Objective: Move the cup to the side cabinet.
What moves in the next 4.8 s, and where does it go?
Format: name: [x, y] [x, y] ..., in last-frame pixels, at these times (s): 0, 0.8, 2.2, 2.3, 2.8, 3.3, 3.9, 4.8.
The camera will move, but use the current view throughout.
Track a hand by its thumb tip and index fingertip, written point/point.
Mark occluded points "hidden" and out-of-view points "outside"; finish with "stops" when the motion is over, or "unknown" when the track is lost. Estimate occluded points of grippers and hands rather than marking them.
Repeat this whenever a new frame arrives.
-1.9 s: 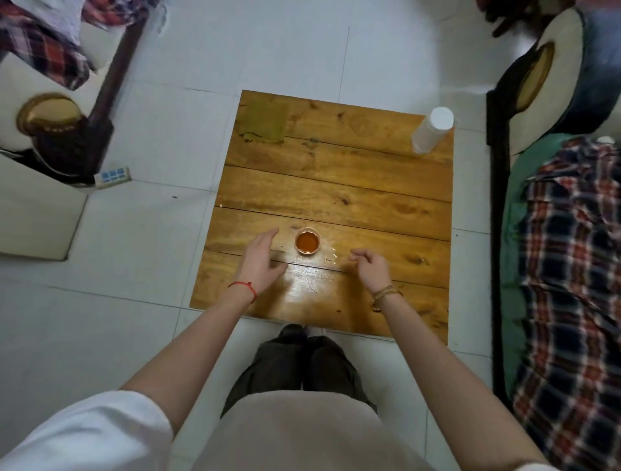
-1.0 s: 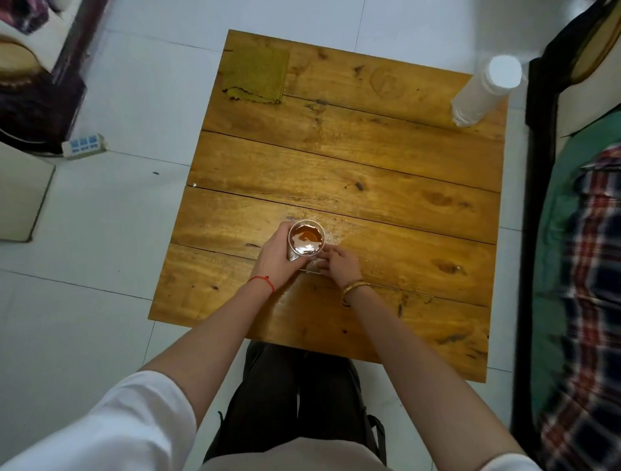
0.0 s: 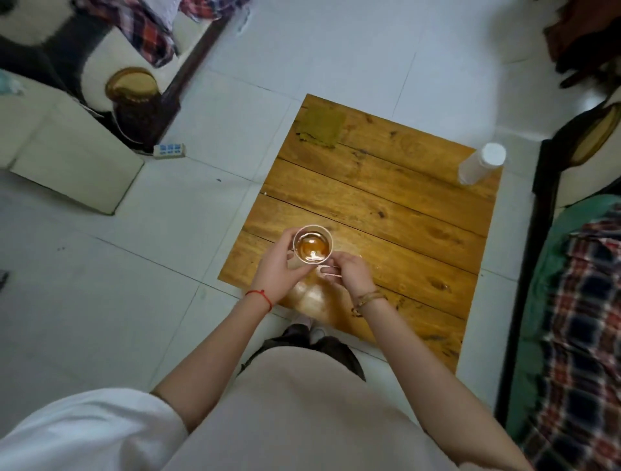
clear plastic cup of tea: [312, 245] [172, 319] outside outside outside outside outside outside
left hand: [320, 264]/[308, 233] [188, 342]/[150, 311] outside outside outside outside outside outside
right hand: [335, 256]/[322, 255] [217, 311]/[202, 324] outside outside outside outside outside outside

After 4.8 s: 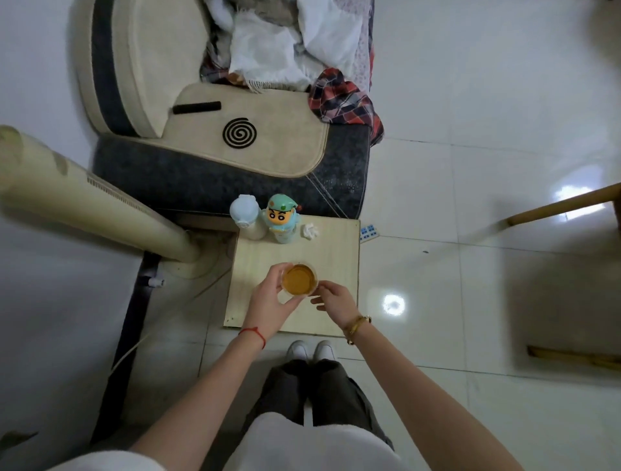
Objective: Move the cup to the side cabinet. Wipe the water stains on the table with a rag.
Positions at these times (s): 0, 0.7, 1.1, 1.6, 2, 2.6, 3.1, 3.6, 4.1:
clear plastic cup of tea: [299, 280] [298, 291] [297, 293] [297, 294] [297, 294] [297, 294] [297, 294] hidden hidden
left hand: [306, 297]/[294, 267] [306, 303]/[294, 282] [303, 308]/[291, 282] [280, 318]/[276, 288] [289, 326]/[291, 288] [375, 342]/[390, 304] [607, 466]/outside outside outside
right hand: [321, 288]/[310, 288] [314, 300]/[307, 297] [314, 303]/[310, 298] [338, 312]/[347, 292] [360, 328]/[376, 300] [490, 397]/[515, 369] outside outside outside

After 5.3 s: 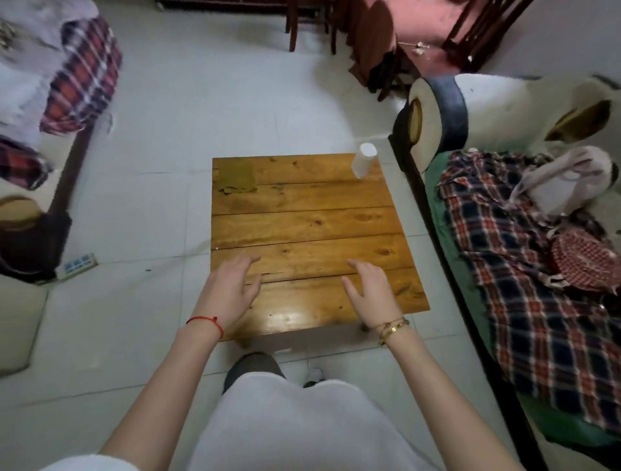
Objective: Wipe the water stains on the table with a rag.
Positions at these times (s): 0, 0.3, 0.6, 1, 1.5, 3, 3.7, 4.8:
olive-yellow rag: [235, 176] [235, 176] [235, 176] [235, 176] [235, 176] [322, 197] [349, 266] [340, 252]
left hand: [261, 277]/[259, 254] [253, 278]/[248, 258] [240, 244]/[237, 235] [211, 176]/[211, 175] [218, 182]/[212, 184] [273, 216]/[269, 206] [300, 272]/[293, 255] [292, 265]/[285, 250]
right hand: [343, 276]/[348, 258] [338, 262]/[340, 250] [318, 229]/[318, 225] [270, 171]/[273, 175] [255, 176]/[258, 179] [329, 190]/[332, 190] [347, 276]/[343, 265] [328, 255]/[330, 240]

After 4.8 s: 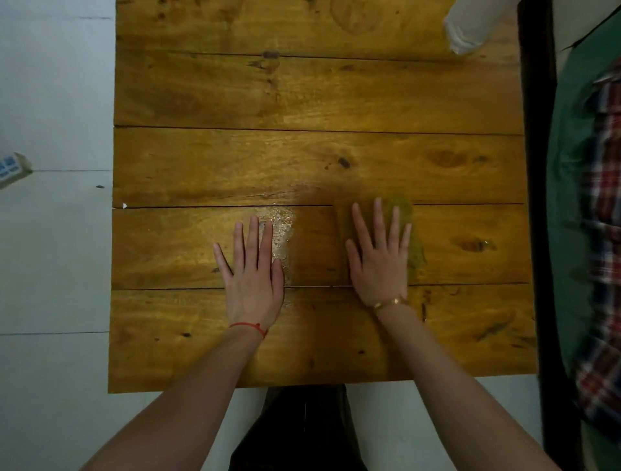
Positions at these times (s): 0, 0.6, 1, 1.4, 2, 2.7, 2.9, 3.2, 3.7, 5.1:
olive-yellow rag: [379, 238] [375, 189] [344, 207] [328, 172] [344, 214] [344, 235] [357, 225] [335, 168] [350, 136] [345, 313]
left hand: [273, 259]/[262, 224] [272, 259]/[262, 224] [270, 260]/[261, 224] [270, 260]/[261, 224] [270, 260]/[262, 224] [268, 244]/[259, 209] [260, 220]/[251, 185] [256, 212]/[247, 177] [256, 214]/[246, 177] [292, 319]/[289, 289]
right hand: [352, 242]/[362, 208] [345, 193]/[358, 160] [319, 226]/[322, 191] [299, 184]/[307, 150] [312, 228]/[322, 194] [314, 253]/[319, 217] [331, 242]/[337, 207] [302, 178]/[311, 144] [319, 137]/[333, 105] [333, 315]/[340, 278]

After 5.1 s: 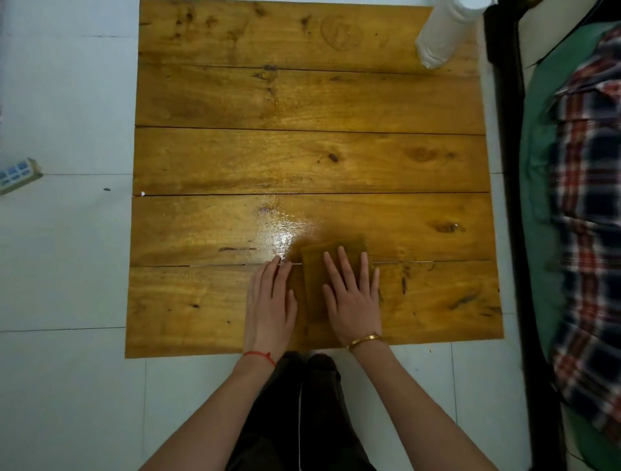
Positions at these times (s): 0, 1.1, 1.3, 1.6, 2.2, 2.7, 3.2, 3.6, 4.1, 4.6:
olive-yellow rag: [336, 285] [337, 284] [331, 304] [286, 348] outside outside outside outside outside outside
left hand: [289, 290]/[286, 265] [312, 293]/[311, 296] [299, 304]/[300, 306] [249, 355]/[252, 345] outside outside outside outside outside outside
right hand: [325, 286]/[331, 255] [360, 294]/[360, 296] [359, 306]/[357, 305] [321, 345]/[320, 339] outside outside outside outside outside outside

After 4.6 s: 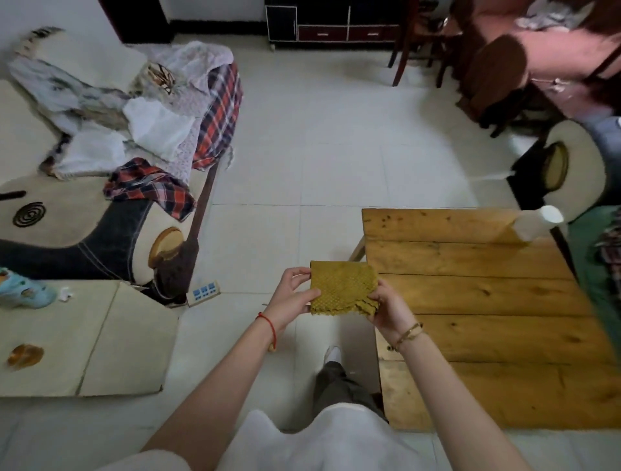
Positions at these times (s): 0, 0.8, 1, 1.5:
olive-yellow rag: [343, 287] [400, 207] [395, 214] [388, 224]
left hand: [319, 291]/[311, 273] [385, 218]/[381, 197] [383, 225]/[380, 207] [381, 237]/[373, 216]
right hand: [366, 297]/[358, 276] [417, 213]/[412, 201] [410, 220]/[406, 208] [404, 231]/[403, 222]

